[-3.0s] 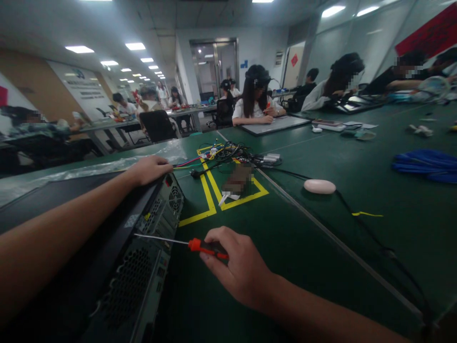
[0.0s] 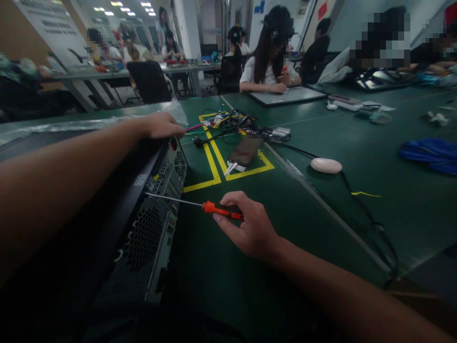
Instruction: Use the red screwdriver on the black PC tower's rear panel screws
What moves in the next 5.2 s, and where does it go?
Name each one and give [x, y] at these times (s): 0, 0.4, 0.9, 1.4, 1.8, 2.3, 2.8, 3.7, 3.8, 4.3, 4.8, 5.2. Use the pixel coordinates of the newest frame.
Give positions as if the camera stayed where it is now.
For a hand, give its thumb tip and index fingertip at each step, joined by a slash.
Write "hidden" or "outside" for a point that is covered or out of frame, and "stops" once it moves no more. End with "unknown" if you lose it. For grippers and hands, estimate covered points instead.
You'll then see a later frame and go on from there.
red and black screwdriver: [208, 207] [208, 209] [207, 205] [207, 209] [207, 208] [209, 206] [208, 209] [205, 211] [203, 221] [209, 221] [226, 194] [223, 202]
right hand: [217, 217]/[219, 209] [216, 216]/[219, 209] [217, 213]/[215, 208] [215, 218]/[219, 211] [214, 217]/[218, 209] [217, 216]/[218, 208] [214, 217]/[215, 209] [211, 217]/[206, 218] [205, 232]/[207, 232] [212, 232]/[221, 234] [224, 202]/[227, 207] [220, 215]/[222, 208]

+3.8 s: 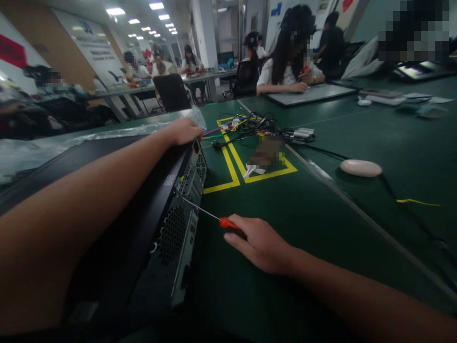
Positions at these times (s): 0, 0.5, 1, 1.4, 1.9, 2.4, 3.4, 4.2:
red and black screwdriver: [224, 222] [230, 223] [248, 196] [245, 204] [240, 210] [236, 213] [231, 214] [230, 209]
right hand: [227, 233]/[228, 234] [233, 234]/[242, 236] [245, 204]/[249, 209] [242, 217]/[244, 210] [242, 219]/[243, 211] [241, 222]/[240, 215] [234, 222]/[232, 216] [236, 214]/[229, 207]

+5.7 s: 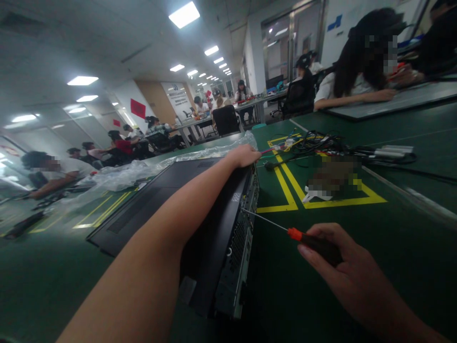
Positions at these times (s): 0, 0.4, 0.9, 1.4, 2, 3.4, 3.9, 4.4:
right hand: [302, 244]/[304, 241] [303, 243]/[304, 240] [301, 255]/[305, 243] [300, 252]/[304, 247] [301, 242]/[296, 242] [302, 256]/[306, 245] [301, 251]/[302, 242] [300, 249]/[303, 242]

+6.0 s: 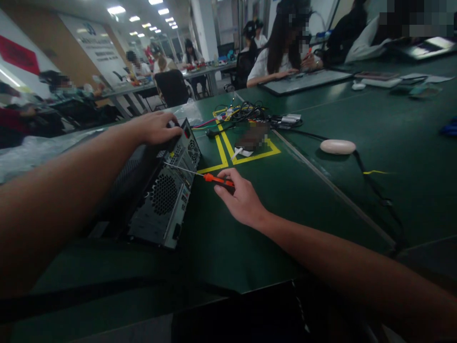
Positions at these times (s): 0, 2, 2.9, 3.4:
red and black screwdriver: [208, 177] [209, 181] [204, 190] [206, 187]
left hand: [184, 129]/[177, 123] [193, 124]/[191, 128] stops
right hand: [217, 188]/[218, 181] [208, 192]/[214, 185] [208, 200]/[213, 193] [207, 194]/[213, 189]

